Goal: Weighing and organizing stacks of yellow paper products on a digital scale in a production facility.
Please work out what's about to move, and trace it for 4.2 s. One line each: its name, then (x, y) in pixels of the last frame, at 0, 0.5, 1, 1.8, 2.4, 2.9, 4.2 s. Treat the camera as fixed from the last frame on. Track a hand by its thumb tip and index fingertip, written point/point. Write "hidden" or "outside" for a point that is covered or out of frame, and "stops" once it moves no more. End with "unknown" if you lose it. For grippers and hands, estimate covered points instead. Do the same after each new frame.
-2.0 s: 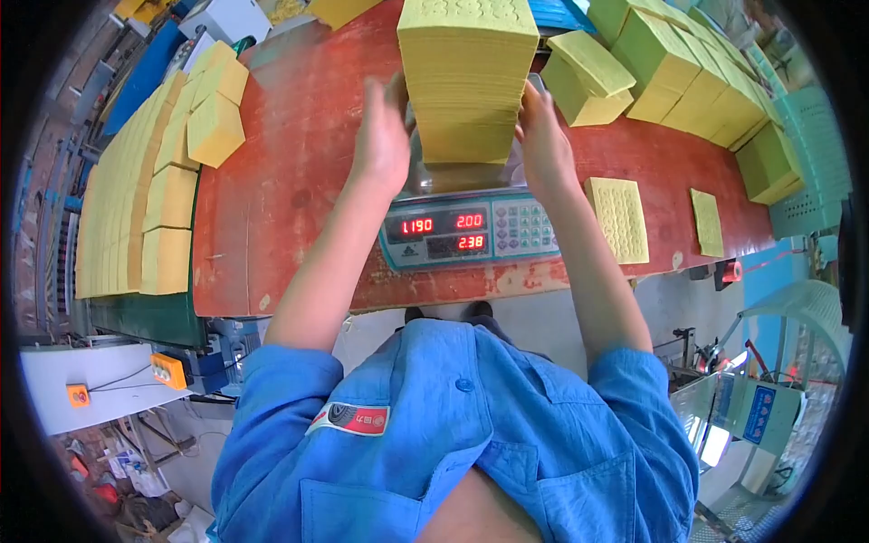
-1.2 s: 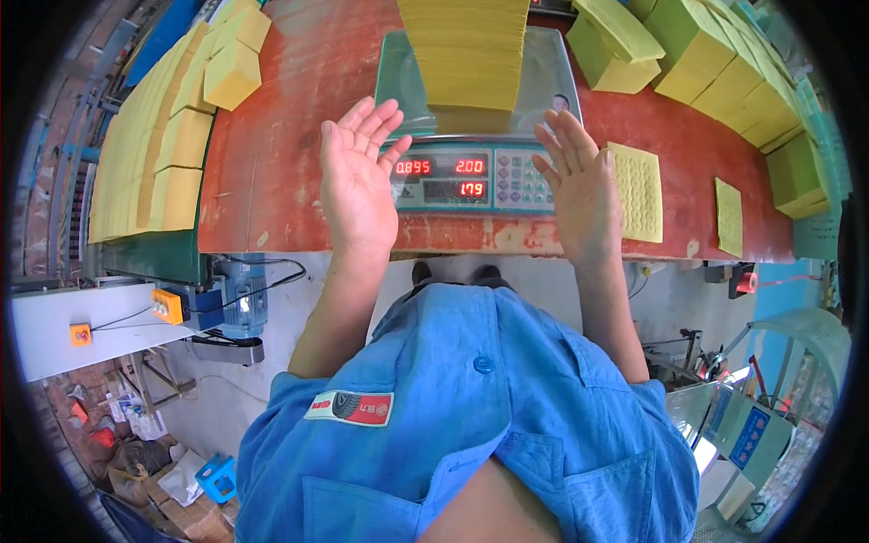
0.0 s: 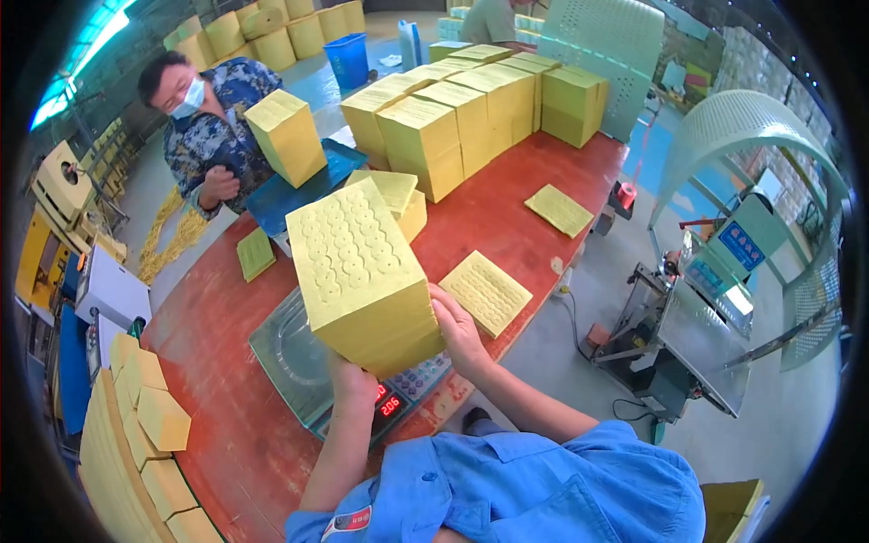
tall yellow paper stack: (364, 278) (427, 230) (542, 133) (547, 124) (562, 120) stops
yellow paper block: (164, 419) (164, 419) (164, 419) (164, 419) (164, 419) (164, 419) (208, 446)
left hand: (336, 326)/(343, 313) (407, 279)/(407, 267) (527, 147)/(519, 147) (544, 142)/(535, 149) (545, 134)/(521, 132) (326, 488)/(295, 477) (203, 456)/(187, 440)
right hand: (431, 303)/(418, 286) (492, 254)/(472, 250) (570, 147)/(556, 150) (568, 164)/(578, 148) (575, 144)/(567, 132) (343, 455)/(307, 448) (190, 421)/(192, 418)

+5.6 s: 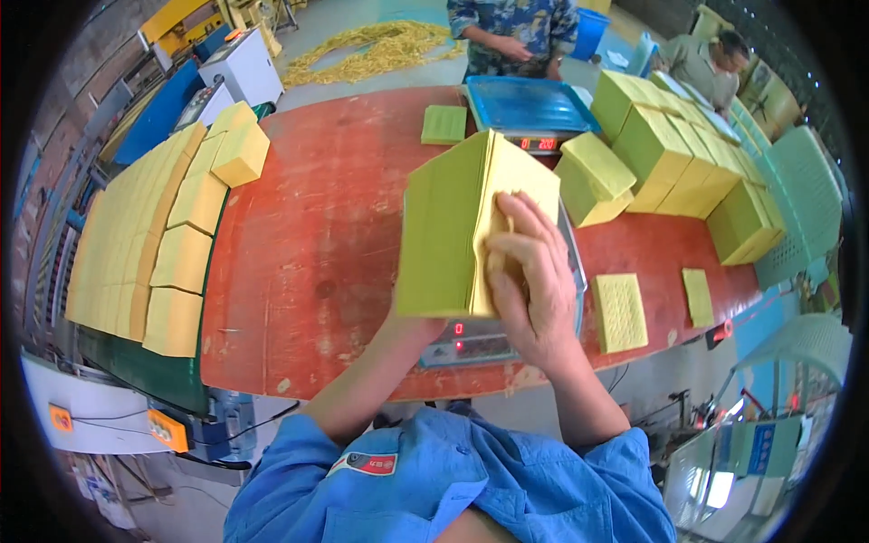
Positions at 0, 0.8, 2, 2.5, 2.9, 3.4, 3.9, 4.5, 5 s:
yellow paper block: (468, 228) (497, 232) (502, 218) (502, 218) (502, 218) (502, 218) (502, 218) (502, 218) (486, 253)
yellow paper block: (242, 153) (242, 153) (269, 167) (284, 292) (276, 328) (287, 375) (359, 384) (490, 158) (495, 160)
left hand: (446, 234)/(457, 207) (479, 272)/(478, 240) (257, 168)/(241, 164) (244, 313)/(256, 281) (246, 343)/(255, 332) (266, 403)/(275, 384) (336, 426)/(344, 399) (465, 132)/(463, 149) (450, 134)/(461, 155)
right hand: (499, 272)/(496, 239) (476, 195)/(464, 173) (252, 144)/(265, 140) (296, 289)/(315, 280) (283, 317)/(292, 294) (298, 391)/(320, 354) (408, 430)/(418, 380) (555, 166)/(535, 152) (559, 179)/(542, 163)

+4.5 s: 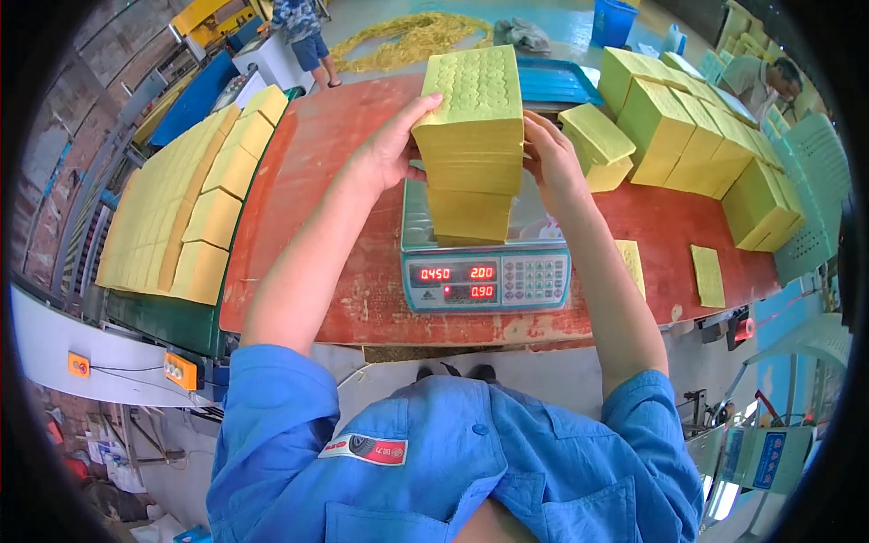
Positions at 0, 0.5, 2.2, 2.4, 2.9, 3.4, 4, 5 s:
yellow paper block: (470, 214) (471, 206) (491, 190) (491, 190) (487, 189) (515, 235) (623, 245) (717, 233)
yellow paper block: (471, 118) (475, 121) (489, 147) (489, 147) (486, 108) (543, 155) (660, 180) (733, 191)
left hand: (436, 91)/(449, 112) (430, 97)/(449, 118) (377, 238)/(420, 226) (378, 214)/(419, 206) (452, 149)/(464, 145) (485, 199)/(495, 196) (611, 215)/(614, 214) (709, 211)/(698, 213)
right hand: (526, 121)/(516, 114) (534, 134)/(525, 125) (607, 251)/(579, 228) (604, 238)/(575, 218) (539, 171)/(527, 157) (569, 240)/(581, 226) (676, 257)/(658, 245) (731, 246)/(727, 245)

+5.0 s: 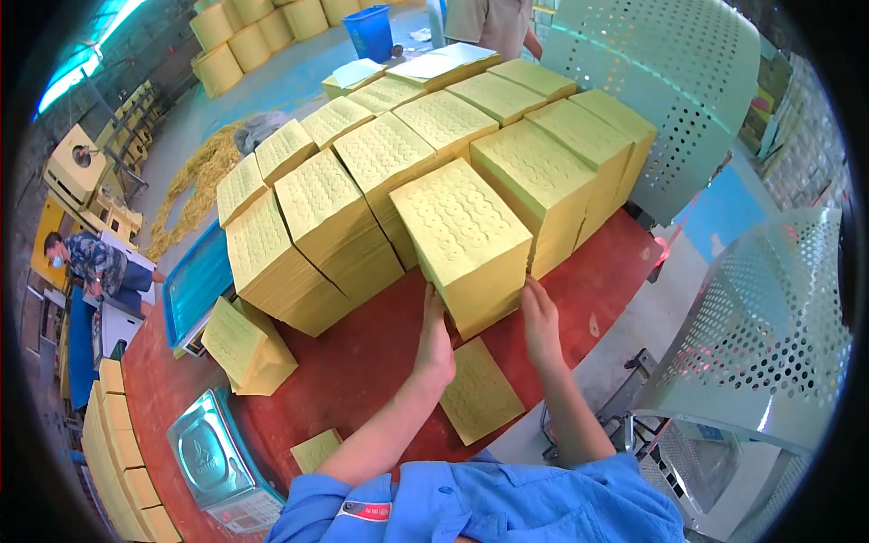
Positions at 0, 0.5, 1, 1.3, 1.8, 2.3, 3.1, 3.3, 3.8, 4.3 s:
yellow paper block: (477, 296) (489, 277) (428, 316) stops
yellow paper block: (462, 227) (475, 212) (419, 286) stops
yellow paper block: (157, 524) (157, 524) (157, 524) (157, 524) (157, 524) (164, 520) (211, 521) (220, 527) outside (187, 468)
left hand: (432, 293)/(436, 285) (446, 274)/(451, 263) (269, 451)/(287, 412) outside/(205, 535) (162, 537)/(160, 534) (152, 502)/(156, 504) (177, 516)/(181, 517) (195, 524)/(194, 515) (203, 536)/(196, 522) (177, 466)/(182, 449)
right hand: (514, 292)/(518, 278) (512, 299)/(537, 271) (314, 459)/(292, 431) outside/(206, 538) (171, 538)/(166, 534) (161, 502)/(159, 494) (216, 531)/(206, 517) outside/(245, 542) outside (178, 492)/(159, 480)

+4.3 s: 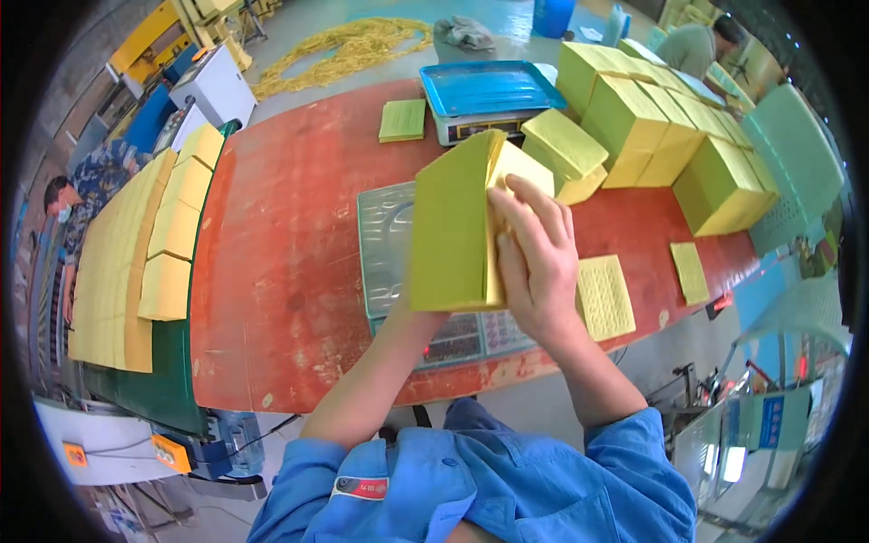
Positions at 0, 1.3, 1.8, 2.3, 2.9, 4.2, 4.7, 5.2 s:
yellow paper block: (164, 288) (164, 288) (184, 284) (249, 313) (290, 364) (353, 288) (439, 161) (448, 163)
left hand: (458, 215)/(479, 198) (231, 305)/(201, 281) (168, 287)/(174, 282) (237, 317)/(249, 292) (258, 387)/(244, 375) (273, 314)/(323, 286) (397, 135)/(423, 147) (397, 142)/(414, 156)
right hand: (501, 236)/(499, 198) (268, 255)/(240, 221) (177, 325)/(165, 306) (210, 290)/(210, 272) (283, 354)/(299, 331) (436, 303)/(437, 257) (509, 164)/(486, 162) (507, 173)/(489, 165)

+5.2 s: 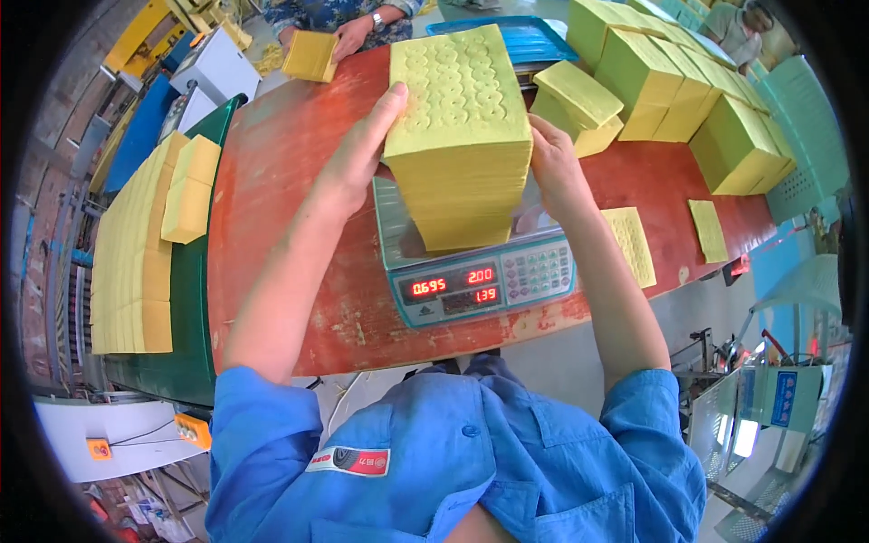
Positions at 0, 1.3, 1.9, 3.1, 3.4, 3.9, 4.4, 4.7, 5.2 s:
yellow paper block: (458, 111) (471, 97) stops
thin bundle of yellow sheets: (629, 246) (629, 246) (629, 246) (629, 246) (630, 245) (627, 245) (647, 243) (642, 259) (633, 235)
left hand: (404, 90)/(422, 107) (479, 369)/(490, 352) (547, 410)/(547, 392) (601, 294)/(604, 291) (625, 291)/(627, 282) (620, 291)/(622, 280) (634, 283)/(641, 280) (635, 299)/(642, 296) (622, 265)/(624, 264)
right hand: (519, 121)/(500, 114) (585, 324)/(549, 305) (616, 368)/(583, 358) (711, 379)/(676, 394) (713, 340)/(692, 351) (714, 296)/(704, 301) (689, 287)/(676, 294) (659, 278)/(643, 275) (665, 277)/(657, 269)

